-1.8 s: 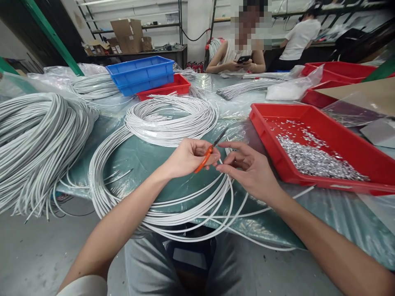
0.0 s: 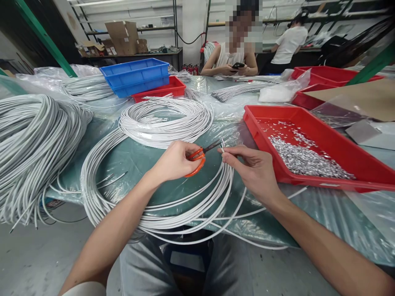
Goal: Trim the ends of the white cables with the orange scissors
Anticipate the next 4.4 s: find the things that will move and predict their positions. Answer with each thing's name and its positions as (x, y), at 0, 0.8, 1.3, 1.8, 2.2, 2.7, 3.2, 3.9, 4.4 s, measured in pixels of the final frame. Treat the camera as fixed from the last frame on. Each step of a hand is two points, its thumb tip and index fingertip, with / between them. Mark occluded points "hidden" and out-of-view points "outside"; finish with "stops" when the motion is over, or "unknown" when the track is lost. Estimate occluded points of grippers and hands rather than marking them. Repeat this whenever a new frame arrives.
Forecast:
orange-handled scissors: (200, 155) (202, 159) (202, 160) (203, 160) (202, 159) (201, 162) stops
left hand: (201, 163)/(197, 166) (203, 166)/(201, 170) (202, 166)/(200, 171) (204, 168)/(204, 172) (202, 166)/(198, 171) (200, 168)/(195, 171) (198, 167)/(197, 173) (196, 169)/(199, 174) (203, 168)/(199, 175)
right hand: (222, 154)/(219, 150) (222, 155)/(220, 155) (222, 157)/(219, 158) (223, 157)/(220, 159) (221, 157)/(219, 160) (220, 158)/(219, 165) (218, 158)/(218, 164) (219, 160)/(217, 161) (219, 160)/(221, 161)

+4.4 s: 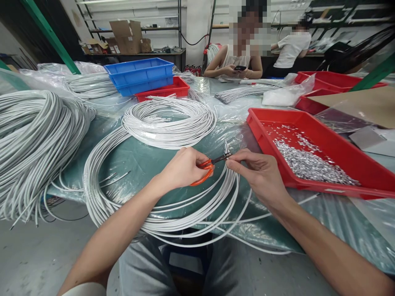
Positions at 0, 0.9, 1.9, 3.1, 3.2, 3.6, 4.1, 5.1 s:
orange-handled scissors: (208, 166) (210, 156) (207, 155) (206, 159) (206, 159) (200, 156) (204, 159) (203, 161)
white cable: (238, 188) (234, 193) (232, 195) (228, 197) (229, 198) (230, 196) (233, 191) (234, 191)
left hand: (208, 170)/(204, 177) (221, 163)/(215, 164) (222, 164)/(216, 165) (224, 159)/(213, 170) (224, 159)/(214, 170) (218, 154)/(212, 162) (203, 164)/(196, 166) (197, 165)/(191, 166)
right hand: (225, 162)/(227, 163) (221, 165)/(222, 169) (220, 168)/(218, 169) (217, 169)/(221, 169) (217, 169)/(221, 171) (218, 171)/(215, 154) (221, 165)/(221, 155) (222, 163)/(222, 154)

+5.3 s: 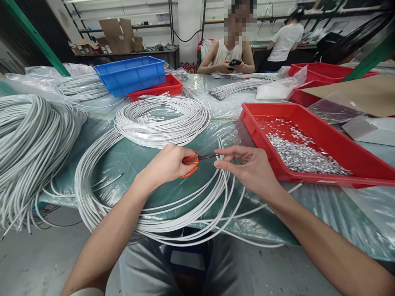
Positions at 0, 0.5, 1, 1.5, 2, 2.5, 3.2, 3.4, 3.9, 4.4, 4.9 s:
orange-handled scissors: (195, 160) (192, 164) (195, 164) (194, 160) (194, 161) (194, 163) (200, 158) (203, 164) (202, 172) (204, 176) (204, 181)
white cable: (226, 188) (226, 191) (227, 191) (226, 189) (226, 189) (226, 189) (226, 196) (227, 201) (230, 199) (233, 202) (235, 204)
left hand: (189, 165)/(182, 167) (188, 167)/(180, 171) (193, 168)/(184, 173) (190, 165)/(185, 169) (189, 166)/(183, 170) (192, 166)/(182, 171) (200, 164)/(195, 167) (198, 170)/(190, 173) (197, 177)/(190, 181) (202, 182)/(195, 187) (197, 183)/(193, 186)
right hand: (213, 162)/(214, 153) (213, 165)/(211, 155) (214, 164)/(212, 156) (213, 162)/(213, 152) (212, 161)/(214, 153) (213, 162)/(213, 153) (209, 173)/(205, 162) (210, 177)/(205, 170) (207, 177)/(208, 180) (209, 181)/(214, 189) (206, 187)/(215, 191)

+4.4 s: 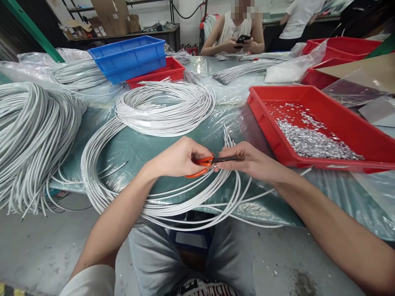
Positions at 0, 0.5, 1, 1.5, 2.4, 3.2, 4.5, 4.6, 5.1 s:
orange-handled scissors: (209, 162) (209, 167) (210, 162) (209, 156) (190, 138) (192, 137) (192, 135) (192, 135) (195, 139)
white cable: (239, 186) (240, 189) (239, 184) (233, 182) (233, 172) (232, 166) hidden hidden (280, 264)
left hand: (207, 167)/(200, 172) (201, 169)/(198, 172) (201, 166)/(201, 169) (202, 163)/(201, 165) (192, 140)/(185, 144) (191, 140)/(184, 143) (188, 139)/(186, 143) (189, 139)/(187, 143) (192, 142)/(190, 146)
right hand: (214, 167)/(219, 175) (211, 173)/(219, 177) (213, 167)/(218, 172) (214, 163)/(214, 166) (221, 139)/(227, 150) (226, 134)/(225, 135) (349, 136)/(345, 140) (386, 164)/(377, 171) (305, 223)/(307, 225)

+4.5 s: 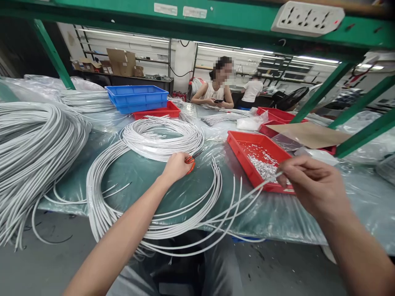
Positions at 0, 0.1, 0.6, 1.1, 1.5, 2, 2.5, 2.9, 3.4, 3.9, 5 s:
orange-handled scissors: (192, 162) (192, 162) (194, 165) (194, 166) (195, 166) (195, 167) (195, 166) (195, 166) (192, 161) (200, 163) (197, 163)
white cable: (254, 197) (265, 203) (263, 243) (262, 248) (262, 248) (262, 248) (262, 248) (262, 248) hidden hidden hidden
white cable: (231, 203) (231, 203) (231, 203) (231, 203) (231, 203) (231, 203) (243, 215) (231, 218) (218, 199) (220, 194) (222, 191)
left hand: (188, 165)/(187, 168) (189, 165)/(187, 169) (191, 168)/(190, 171) (193, 167)/(189, 170) (194, 169)/(190, 172) (194, 169)/(190, 172) (194, 168)/(189, 171) (194, 169)/(190, 172) (205, 158)/(198, 166) (213, 167)/(204, 171) (210, 165)/(201, 169)
right hand: (281, 167)/(281, 170) (297, 181)/(298, 187) (278, 234)/(281, 238) (261, 187)/(255, 187) (268, 193)/(268, 202) (275, 193)/(277, 190) (244, 196)/(233, 198) (229, 191)/(220, 192) (203, 166)/(198, 174) (204, 170)/(207, 182) (210, 166)/(208, 174)

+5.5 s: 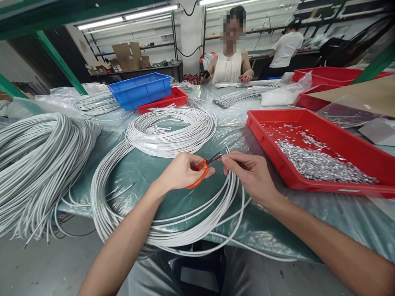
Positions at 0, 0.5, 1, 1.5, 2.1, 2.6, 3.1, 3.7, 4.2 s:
left hand: (217, 173)/(197, 176) (219, 175)/(199, 179) (216, 174)/(205, 181) (215, 177)/(205, 183) (216, 177)/(203, 184) (216, 177)/(203, 181) (215, 175)/(196, 178) (215, 179)/(200, 183) (215, 178)/(204, 184)

